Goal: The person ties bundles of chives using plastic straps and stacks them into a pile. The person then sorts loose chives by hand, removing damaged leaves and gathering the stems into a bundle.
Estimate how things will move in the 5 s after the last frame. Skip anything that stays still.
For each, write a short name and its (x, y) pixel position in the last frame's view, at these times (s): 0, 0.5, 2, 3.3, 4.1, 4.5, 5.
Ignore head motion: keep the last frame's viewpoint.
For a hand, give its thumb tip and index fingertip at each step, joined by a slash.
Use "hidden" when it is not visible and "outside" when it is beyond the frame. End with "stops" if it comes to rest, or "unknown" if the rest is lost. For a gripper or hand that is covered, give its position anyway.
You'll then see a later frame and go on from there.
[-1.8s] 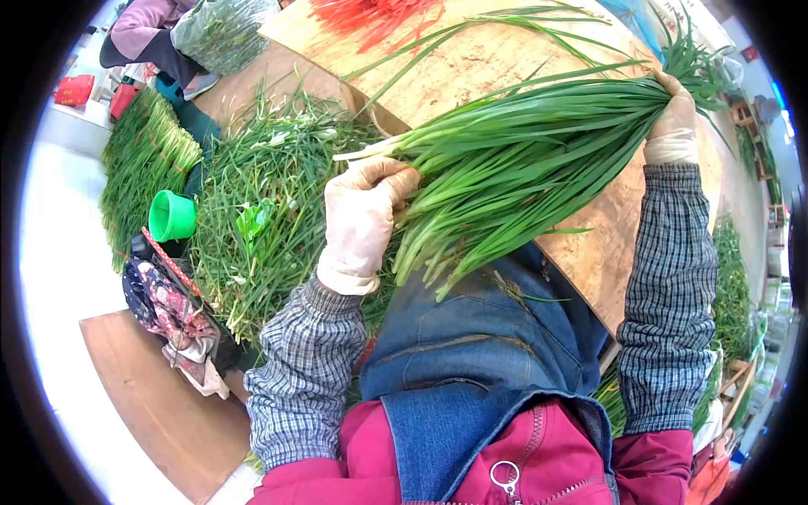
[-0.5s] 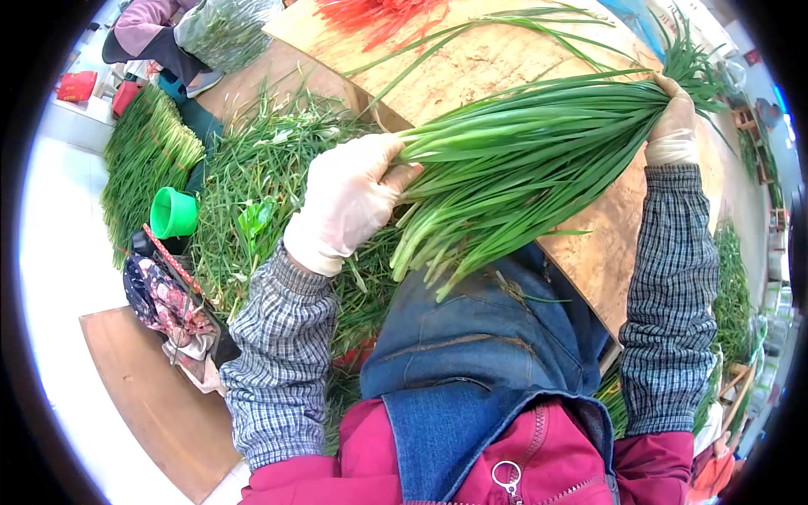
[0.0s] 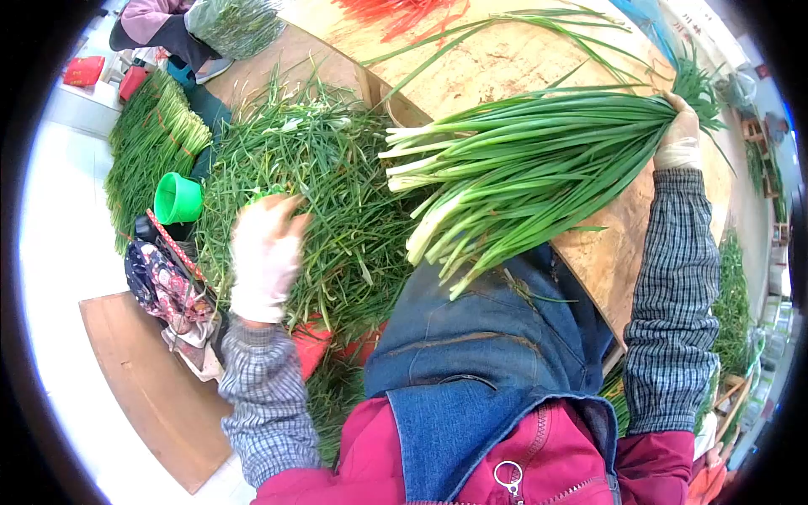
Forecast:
bunch of green chives: (543, 162) (550, 158) (558, 155) (542, 140) (509, 116) (517, 113) (544, 125)
left hand: (300, 222)/(293, 205) (422, 207)/(425, 198) (439, 221)/(451, 211) (275, 133)/(281, 140) (362, 149)/(356, 145) (477, 122)/(446, 127) (534, 140)/(534, 144)
right hand: (666, 89)/(657, 90) (673, 81)/(665, 80) (670, 77)/(664, 76) (663, 82)/(651, 77) (619, 108)/(621, 99) (648, 96)/(640, 95) (673, 113)/(666, 109)

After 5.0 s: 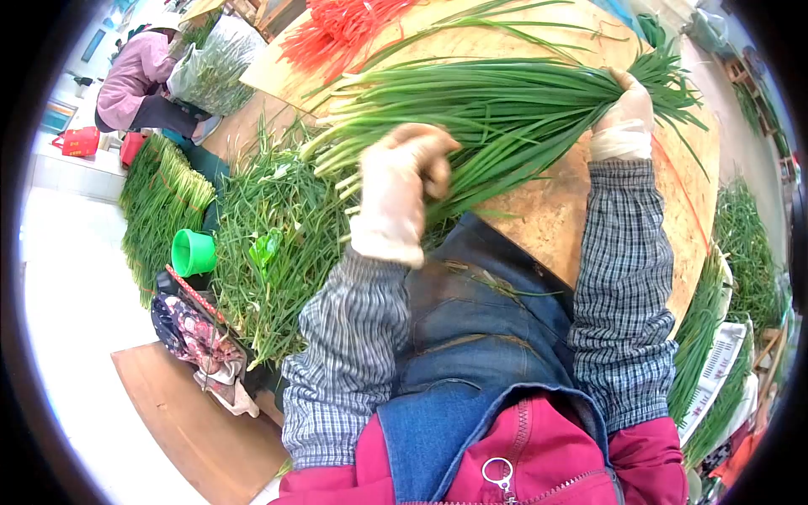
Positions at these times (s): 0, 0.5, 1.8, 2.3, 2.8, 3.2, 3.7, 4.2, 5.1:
bunch of green chives: (486, 124) (469, 134) (462, 143) (463, 143) (472, 148) (478, 146) (463, 154) (457, 164) (460, 157)
left hand: (441, 146)/(445, 149) (342, 205)/(338, 200) (323, 212)/(313, 201) (372, 193)/(372, 187) (374, 205)/(376, 200) (386, 203)/(391, 200) (371, 220)/(368, 221) (301, 289)/(292, 275) (410, 243)/(382, 221)
right hand: (615, 68)/(607, 67) (602, 83)/(594, 82) (600, 95)/(592, 93) (600, 97)/(590, 93) (608, 86)/(599, 84) (618, 75)/(609, 71) (596, 78)/(584, 77) (590, 84)/(577, 82) (583, 85)/(575, 84)

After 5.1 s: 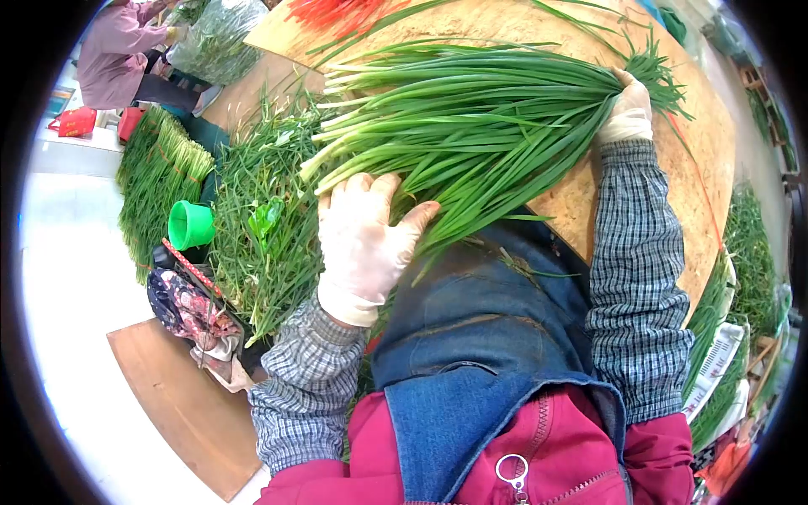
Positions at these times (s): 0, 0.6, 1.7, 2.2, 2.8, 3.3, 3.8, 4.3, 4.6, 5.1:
bunch of green chives: (477, 126) (478, 125) (476, 130) (474, 128) (479, 103) (470, 89) (461, 89) (459, 86) (469, 80) (459, 86)
left hand: (429, 211)/(398, 186) (447, 181)/(440, 191) (363, 170)/(345, 150) (360, 144)/(367, 138) (332, 134)/(325, 151) (424, 217)/(383, 182) (418, 193)/(398, 175) (408, 158)/(401, 157) (476, 156)/(470, 152) (254, 276)/(247, 269)
right hand: (610, 64)/(601, 63) (615, 68)/(604, 65) (608, 66)/(601, 67) (608, 67)/(602, 66) (611, 40)/(606, 27) (601, 69)/(608, 58) (594, 69)/(609, 57) (607, 49)/(604, 58) (609, 47)/(601, 51) (597, 59)/(597, 59)

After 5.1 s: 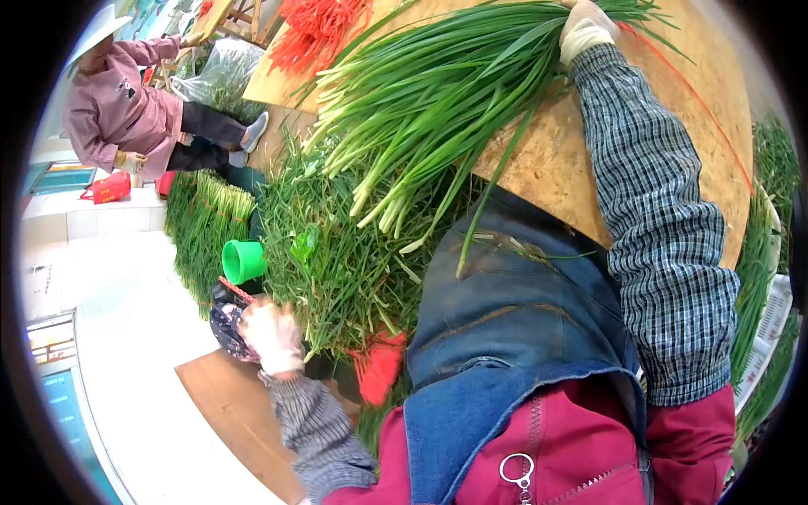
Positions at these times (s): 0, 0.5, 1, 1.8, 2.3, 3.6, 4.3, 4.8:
left hand: (290, 297)/(284, 291) (383, 182)/(370, 163) (349, 195)/(346, 189) (457, 216)/(426, 202) (337, 314)/(325, 309) (339, 234)/(350, 240) (434, 221)/(415, 225) (411, 219)/(408, 218)

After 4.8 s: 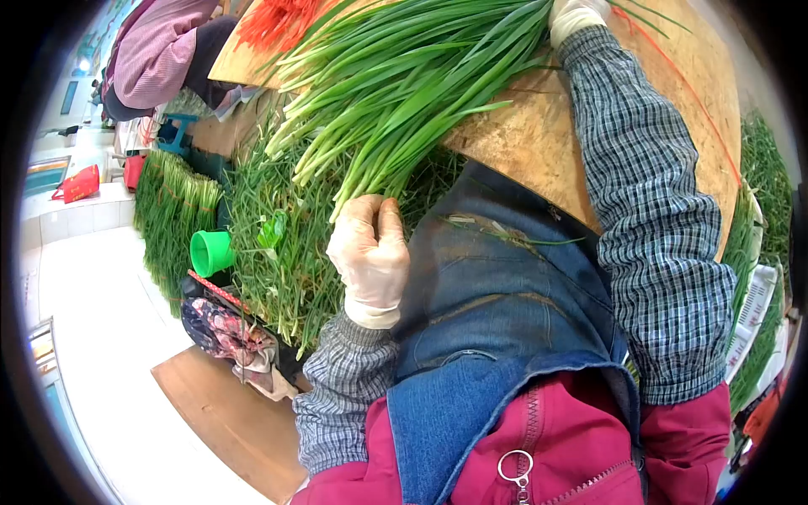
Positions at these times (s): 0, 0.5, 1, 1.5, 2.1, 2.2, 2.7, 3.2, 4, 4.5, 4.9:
bunch of green chives: (417, 73) (414, 75) (414, 82) (417, 77) (419, 82) (419, 80) (438, 86) (442, 91) (447, 89) (474, 75) (451, 71)
left hand: (385, 203)/(382, 202) (387, 214)/(381, 209) (277, 329)/(277, 333) (380, 194)/(371, 180) (303, 297)/(293, 301) (344, 283)/(330, 273) (316, 272)/(314, 267) (368, 252)/(370, 248) (369, 174)/(368, 155) (404, 198)/(409, 179) (337, 241)/(346, 246)

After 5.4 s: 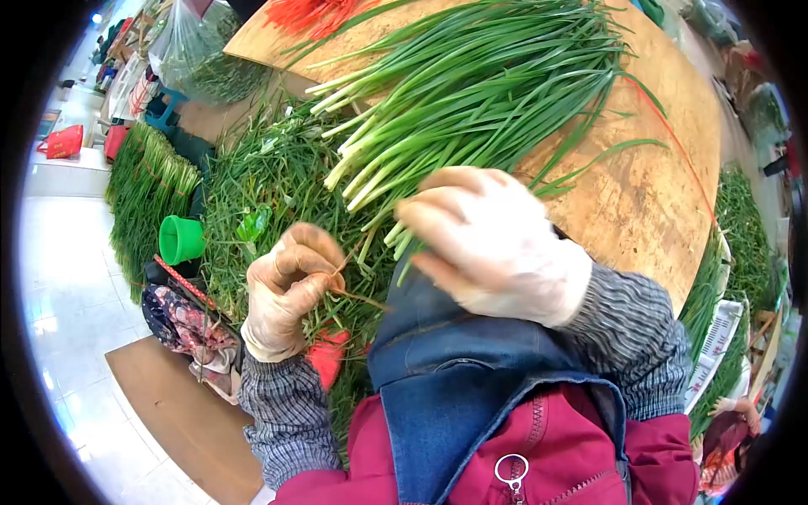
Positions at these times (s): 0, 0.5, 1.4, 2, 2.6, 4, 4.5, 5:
bunch of green chives: (492, 95) (492, 95) (490, 91) (484, 94) (510, 95) (544, 105) (538, 112) (528, 118)
thin withered brown leaf: (355, 297) (454, 218) (365, 353) (406, 209) hidden hidden hidden hidden
left hand: (329, 281)/(334, 278) (422, 150)/(405, 169) (337, 333)/(337, 337) (303, 182)/(307, 188) (138, 280)/(148, 278) (462, 278)/(453, 260) (457, 235)/(459, 235) (426, 242)/(428, 246)
right hand: (437, 249)/(434, 218) (462, 283)/(459, 253) (426, 251)/(405, 240) (509, 256)/(490, 241) (492, 289)/(471, 274) (508, 210)/(492, 215) (499, 214)/(494, 210) (506, 232)/(492, 213)

